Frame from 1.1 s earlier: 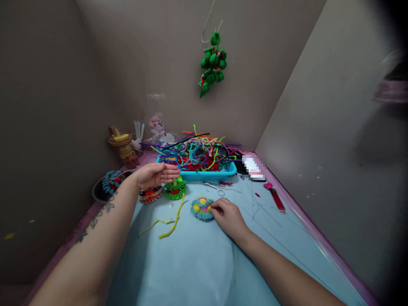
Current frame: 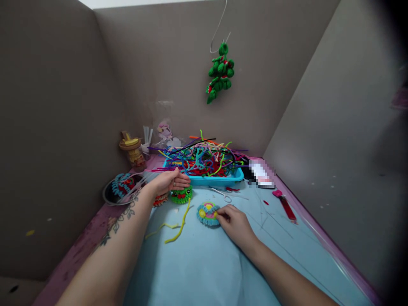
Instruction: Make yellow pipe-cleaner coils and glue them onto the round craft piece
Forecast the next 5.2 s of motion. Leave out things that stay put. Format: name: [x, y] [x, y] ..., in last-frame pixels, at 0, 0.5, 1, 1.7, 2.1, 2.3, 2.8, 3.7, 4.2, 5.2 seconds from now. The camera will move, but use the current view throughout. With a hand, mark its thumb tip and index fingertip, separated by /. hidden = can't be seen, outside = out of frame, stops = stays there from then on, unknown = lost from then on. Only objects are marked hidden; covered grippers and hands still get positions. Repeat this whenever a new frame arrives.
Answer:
left hand: [180, 168]/[188, 179] [175, 167]/[186, 177] [209, 214]/[207, 227] [206, 226]/[200, 202] [185, 206]/[185, 199] [172, 197]/[171, 195] [133, 192]/[132, 189] [208, 225]/[200, 198] stops

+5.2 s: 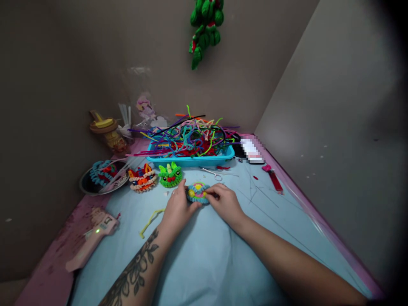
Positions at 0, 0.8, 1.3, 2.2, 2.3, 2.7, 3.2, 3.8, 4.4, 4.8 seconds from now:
left hand: [199, 203]/[187, 180] [198, 203]/[186, 180] [198, 203]/[186, 179] [199, 204]/[187, 179] [199, 204]/[187, 180] [194, 205]/[184, 179] [188, 206]/[189, 206] [198, 202]/[196, 199] [194, 195]/[192, 190] [191, 193]/[192, 187]
right hand: [208, 194]/[204, 194] [208, 194]/[204, 193] [208, 193]/[203, 193] [208, 193]/[205, 194] [208, 192]/[205, 195] [209, 194]/[205, 192] [216, 189]/[208, 181] [215, 185]/[214, 180] [210, 192]/[212, 186] [211, 192]/[211, 185]

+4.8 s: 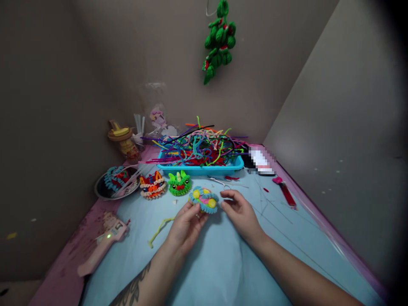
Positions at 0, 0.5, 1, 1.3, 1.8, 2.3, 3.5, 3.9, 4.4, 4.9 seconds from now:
round blue pipe-cleaner craft piece: [204, 200] [205, 201] [206, 202] [206, 202] [205, 199] [207, 201] [215, 197] [210, 206] stops
thin kinked yellow pipe cleaner: [161, 226] [161, 226] [161, 226] [161, 226] [161, 226] [161, 226] [161, 226] [161, 226] [161, 226] [170, 244]
left hand: [202, 203]/[202, 196] [208, 206]/[205, 197] [214, 214]/[206, 196] [213, 213]/[207, 197] [209, 208]/[204, 195] [214, 213]/[208, 196] [212, 211]/[208, 197] [186, 200]/[185, 190] [176, 222]/[174, 216] [178, 215]/[178, 220]
right hand: [222, 203]/[222, 195] [218, 207]/[216, 204] [218, 206]/[217, 206] [218, 206]/[218, 207] [220, 206]/[217, 204] [219, 205]/[217, 205] [227, 204]/[221, 190] [221, 204]/[219, 193] [225, 204]/[222, 189] [192, 250]/[182, 231]

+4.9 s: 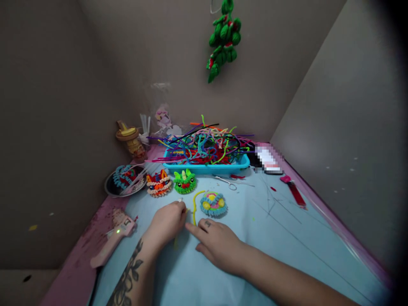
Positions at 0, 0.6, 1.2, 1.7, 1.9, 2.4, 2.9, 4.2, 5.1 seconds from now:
orange and red pipe-cleaner lion head: [159, 184] [159, 184] [156, 177] [188, 205] [191, 215] [189, 213] [166, 192] [161, 181] [161, 181]
thin kinked yellow pipe cleaner: [175, 240] [175, 204] stops
left hand: [183, 212]/[183, 217] [150, 176]/[151, 173] [156, 164]/[153, 169] [185, 192]/[189, 192] [189, 203]/[195, 203] [186, 202]/[191, 204] [171, 182]/[168, 184] [193, 224]/[190, 214] [202, 231]/[198, 217]
right hand: [198, 246]/[187, 228] [199, 239]/[197, 239] [198, 247]/[192, 235] [231, 233]/[209, 179] [251, 226]/[222, 179] [266, 226]/[229, 176] [211, 269]/[212, 264] [210, 273]/[208, 266] [206, 273]/[208, 263]

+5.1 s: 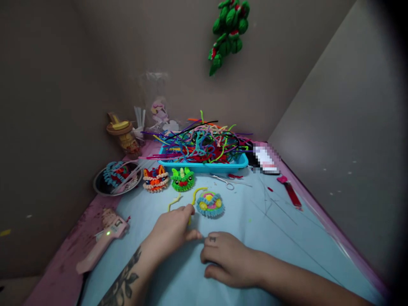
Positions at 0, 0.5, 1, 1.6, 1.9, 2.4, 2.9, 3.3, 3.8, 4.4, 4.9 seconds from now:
left hand: [199, 233]/[195, 218] [211, 219]/[210, 196] [213, 218]/[213, 198] [212, 217]/[215, 200] [213, 218]/[215, 200] [206, 210]/[211, 199] [207, 210]/[212, 200] [207, 210]/[212, 199] [206, 211]/[204, 189] stops
right hand: [202, 278]/[204, 266] [228, 204]/[220, 191] [229, 209]/[216, 197] [219, 208]/[216, 205] stops

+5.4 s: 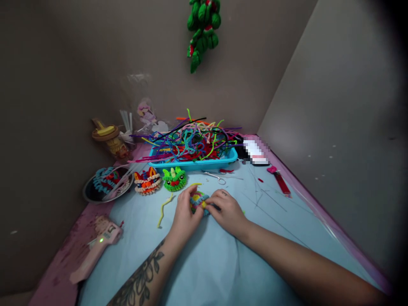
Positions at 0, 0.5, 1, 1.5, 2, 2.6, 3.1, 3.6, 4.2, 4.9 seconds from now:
thick curved yellow pipe cleaner: [196, 184] [196, 184] [196, 184] [153, 173] [174, 209] [172, 123] [173, 129] hidden hidden hidden
thin kinked yellow pipe cleaner: [163, 206] [163, 206] [163, 206] [163, 206] [171, 205] [156, 118] [167, 135] hidden hidden hidden
left hand: [199, 205]/[196, 188] [187, 208]/[189, 192] [179, 213]/[181, 198] [140, 202]/[139, 201] [155, 223]/[156, 226] [143, 133]/[143, 132] [156, 140]/[155, 138] [113, 191]/[119, 193] [131, 184]/[129, 184] [145, 180]/[144, 186]
right hand: [207, 204]/[204, 205] [209, 204]/[205, 202] [208, 204]/[204, 203] [210, 211]/[205, 211] [215, 208]/[210, 209] [214, 205]/[210, 207] stops

